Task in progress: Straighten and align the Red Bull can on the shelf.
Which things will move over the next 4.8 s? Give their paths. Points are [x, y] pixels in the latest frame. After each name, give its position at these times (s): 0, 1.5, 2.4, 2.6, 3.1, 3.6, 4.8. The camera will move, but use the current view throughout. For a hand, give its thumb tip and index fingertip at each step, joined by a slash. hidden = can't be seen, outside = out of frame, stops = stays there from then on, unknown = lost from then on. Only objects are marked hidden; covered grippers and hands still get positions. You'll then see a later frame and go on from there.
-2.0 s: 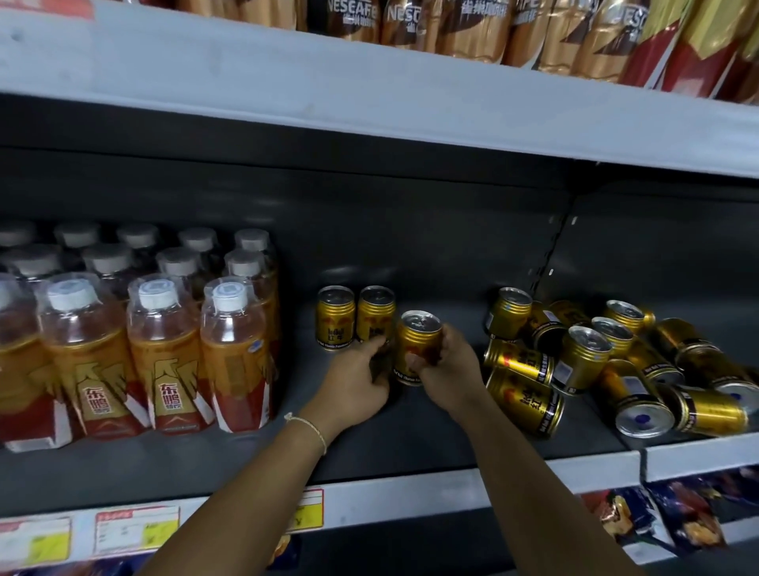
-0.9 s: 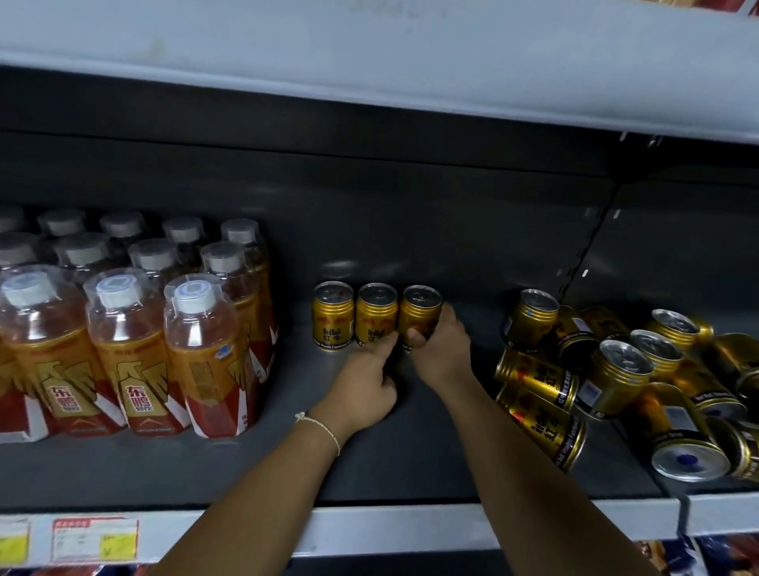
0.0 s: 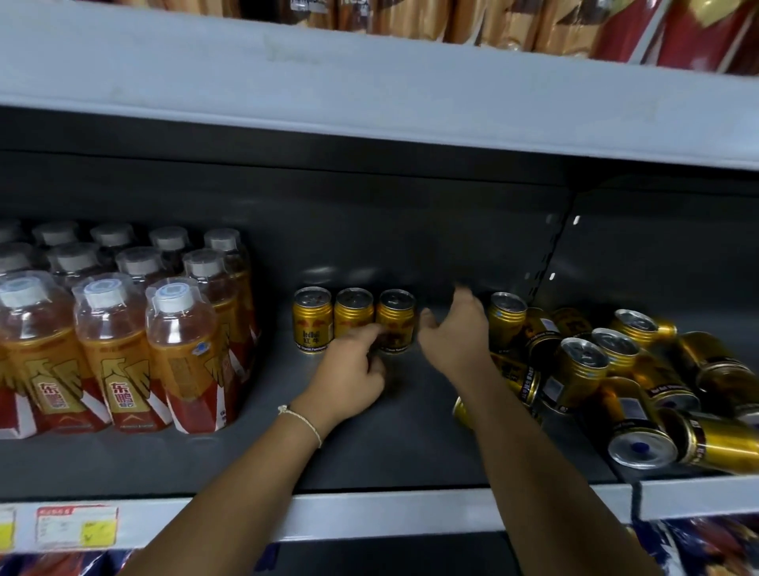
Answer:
gold Red Bull can: [574, 374] [552, 319] [408, 322] [385, 326] [320, 348] [303, 350] [306, 346]
left hand: [372, 360]/[387, 327] [561, 362]/[543, 304] [426, 370]/[417, 326] [409, 374]/[385, 331] [325, 380]/[315, 343] [284, 390]/[296, 334] [302, 402]/[277, 336]
right hand: [428, 308]/[456, 281] [538, 315]/[563, 263] [419, 308]/[433, 269] [388, 313]/[405, 276] [305, 369]/[326, 322] [300, 383]/[320, 341] [350, 351]/[356, 322]

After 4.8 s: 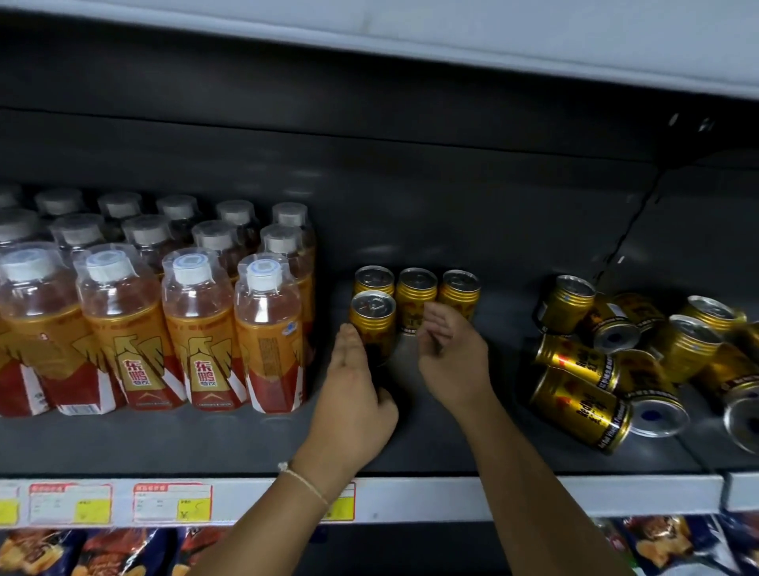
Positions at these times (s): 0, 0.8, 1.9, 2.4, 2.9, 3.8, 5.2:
gold Red Bull can: [566, 304] [567, 306] [528, 284] [511, 296] [493, 306] [495, 302] hidden
gold Red Bull can: [578, 361] [578, 361] [578, 361] [578, 361] [578, 361] [578, 361] [546, 314]
left hand: [379, 384]/[351, 317] [550, 320]/[551, 284] [560, 313]/[525, 285] [522, 318]/[504, 297] [481, 332]/[483, 313] [499, 329]/[498, 306] [520, 303]/[525, 319]
right hand: [420, 333]/[424, 303] [580, 297]/[582, 279] [536, 251]/[542, 248] [507, 302]/[522, 278] [488, 323]/[500, 295] [507, 304]/[523, 278] [552, 319]/[546, 302]

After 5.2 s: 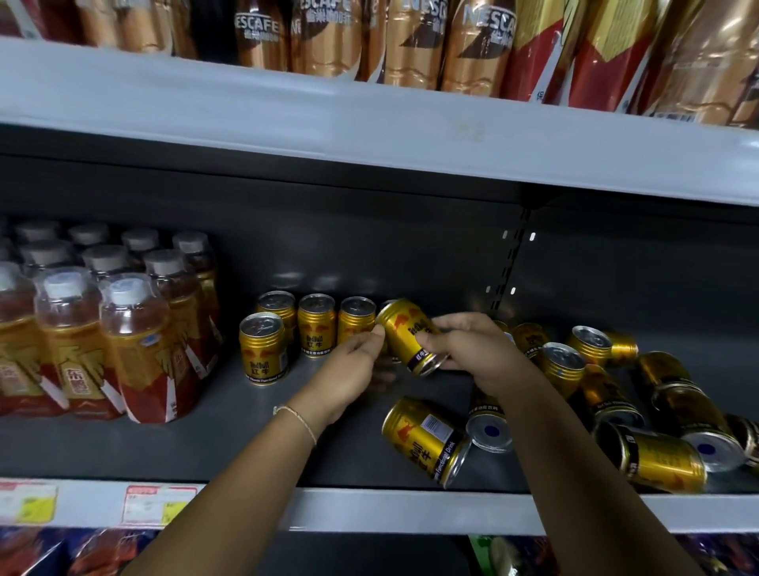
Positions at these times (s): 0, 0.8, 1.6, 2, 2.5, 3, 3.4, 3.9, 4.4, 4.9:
gold Red Bull can: [412, 336] [308, 312] [318, 330] [314, 350] stops
gold Red Bull can: [426, 441] [426, 441] [426, 441] [426, 441] [426, 441] [426, 441] [426, 441] [433, 443] [431, 409] [405, 379]
left hand: [383, 325]/[393, 341] [279, 294]/[300, 299] [282, 371]/[283, 320] [285, 383]/[290, 339] [290, 382]/[289, 338] [292, 383]/[289, 340] [290, 368]/[299, 339] [424, 469]/[454, 394] [438, 439]/[432, 390] [373, 310]/[389, 329]
right hand: [413, 340]/[423, 327] [285, 339]/[306, 306] [300, 365]/[316, 323] [305, 386]/[321, 343] [306, 379]/[322, 342] [305, 380]/[321, 343] [336, 345]/[348, 319] [468, 344]/[461, 323] [450, 373]/[441, 362] [419, 360]/[408, 350]

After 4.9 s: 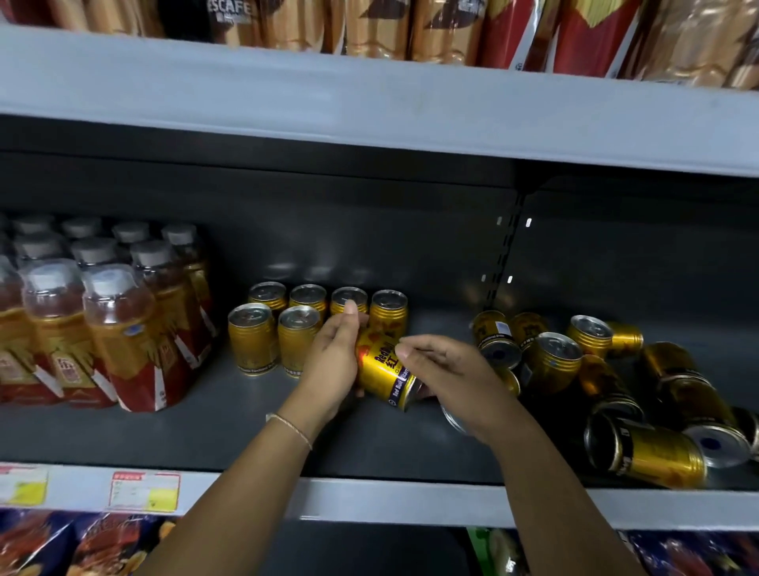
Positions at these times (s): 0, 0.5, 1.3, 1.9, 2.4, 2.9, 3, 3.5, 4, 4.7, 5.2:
gold Red Bull can: [387, 369] [367, 356] [357, 352] [349, 342] stops
gold Red Bull can: [500, 386] [500, 386] [500, 386] [500, 386] [500, 386] [500, 386] [500, 386] [504, 402] [481, 368] [405, 361] [393, 361]
left hand: [354, 299]/[373, 319] [331, 307]/[342, 320] [317, 356]/[330, 335] [314, 373]/[325, 365] [315, 370]/[327, 349] [387, 380]/[404, 366] [424, 386]/[439, 371] [517, 434]/[488, 412] [494, 408]/[462, 347] [376, 371]/[396, 359] [355, 376]/[368, 359]
right hand: [398, 349]/[392, 340] [350, 367]/[353, 350] [335, 381]/[354, 341] [334, 373]/[354, 332] [335, 373]/[356, 331] [450, 352]/[445, 317] [487, 350]/[476, 321] [533, 398]/[523, 379] [478, 365]/[484, 355] [397, 390]/[416, 337] [375, 388]/[402, 340]

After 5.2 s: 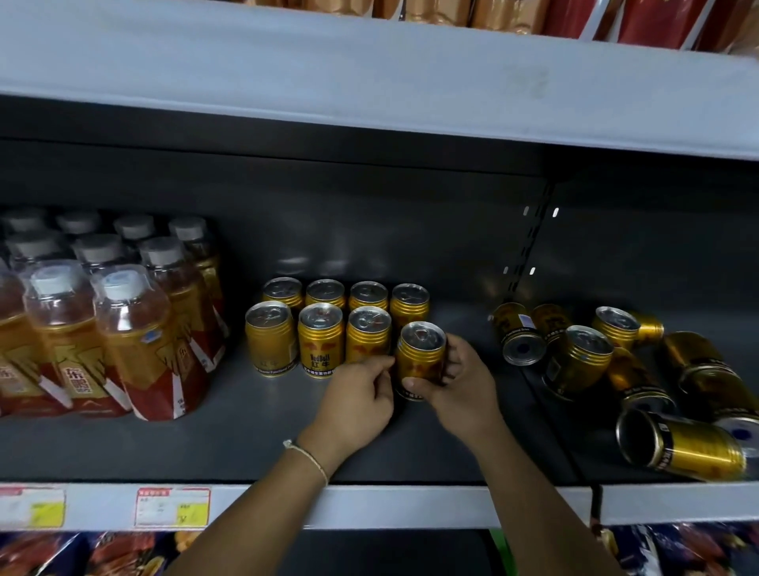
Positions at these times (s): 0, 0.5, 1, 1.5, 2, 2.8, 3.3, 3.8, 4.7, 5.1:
gold Red Bull can: [420, 359] [414, 347] stops
gold Red Bull can: [682, 445] [682, 445] [682, 445] [682, 445] [682, 445] [664, 439] [658, 412] [579, 375] [323, 382] [265, 382]
left hand: [384, 376]/[396, 358] [384, 390]/[392, 359] [387, 393]/[395, 363] [380, 392]/[389, 365] [468, 397]/[481, 374] [682, 473]/[665, 396] [696, 455]/[642, 390] [577, 368]/[570, 387] [282, 382]/[297, 371] [211, 405]/[242, 375]
right hand: [403, 387]/[428, 336] [398, 375]/[423, 338] [400, 369]/[426, 334] [397, 375]/[427, 333] [519, 358]/[524, 337] [716, 433]/[707, 407] [732, 411]/[735, 394] [633, 357]/[590, 360] [295, 411]/[317, 358] [241, 418]/[268, 353]

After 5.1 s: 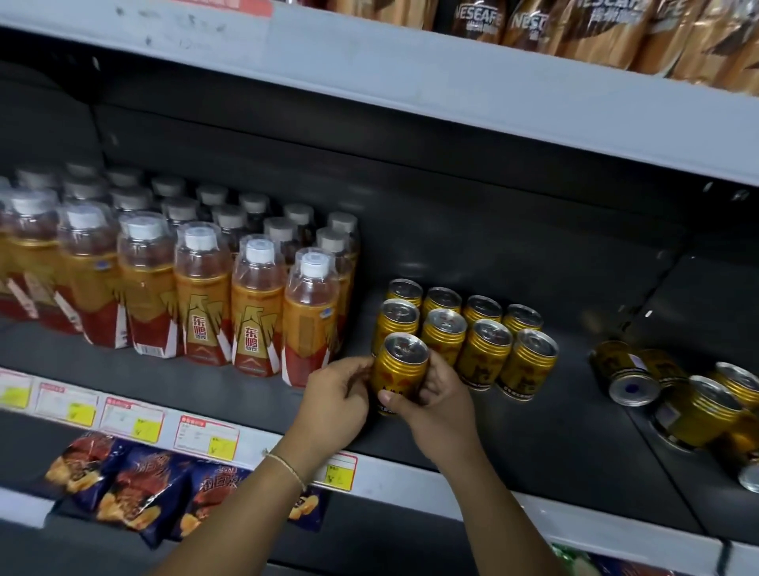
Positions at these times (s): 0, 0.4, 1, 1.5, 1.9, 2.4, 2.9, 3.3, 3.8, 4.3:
gold Red Bull can: [398, 372] [390, 362] stops
gold Red Bull can: [696, 412] [696, 412] [696, 412] [696, 412] [696, 412] [696, 412] [696, 412] [692, 410] [683, 407] [562, 382]
left hand: [358, 382]/[388, 361] [355, 379]/[376, 350] [358, 379]/[375, 348] [367, 389]/[377, 362] [496, 394]/[512, 371] [692, 427]/[699, 398] [704, 433]/[705, 388] [691, 434]/[686, 387] [740, 472]/[697, 405] [594, 433]/[572, 370]
right hand: [380, 400]/[407, 346] [374, 394]/[403, 349] [374, 390]/[398, 346] [386, 393]/[413, 345] [527, 387]/[537, 367] [723, 436]/[749, 423] [746, 436]/outside [702, 410]/[728, 374] [699, 386]/[725, 350] [607, 384]/[580, 363]

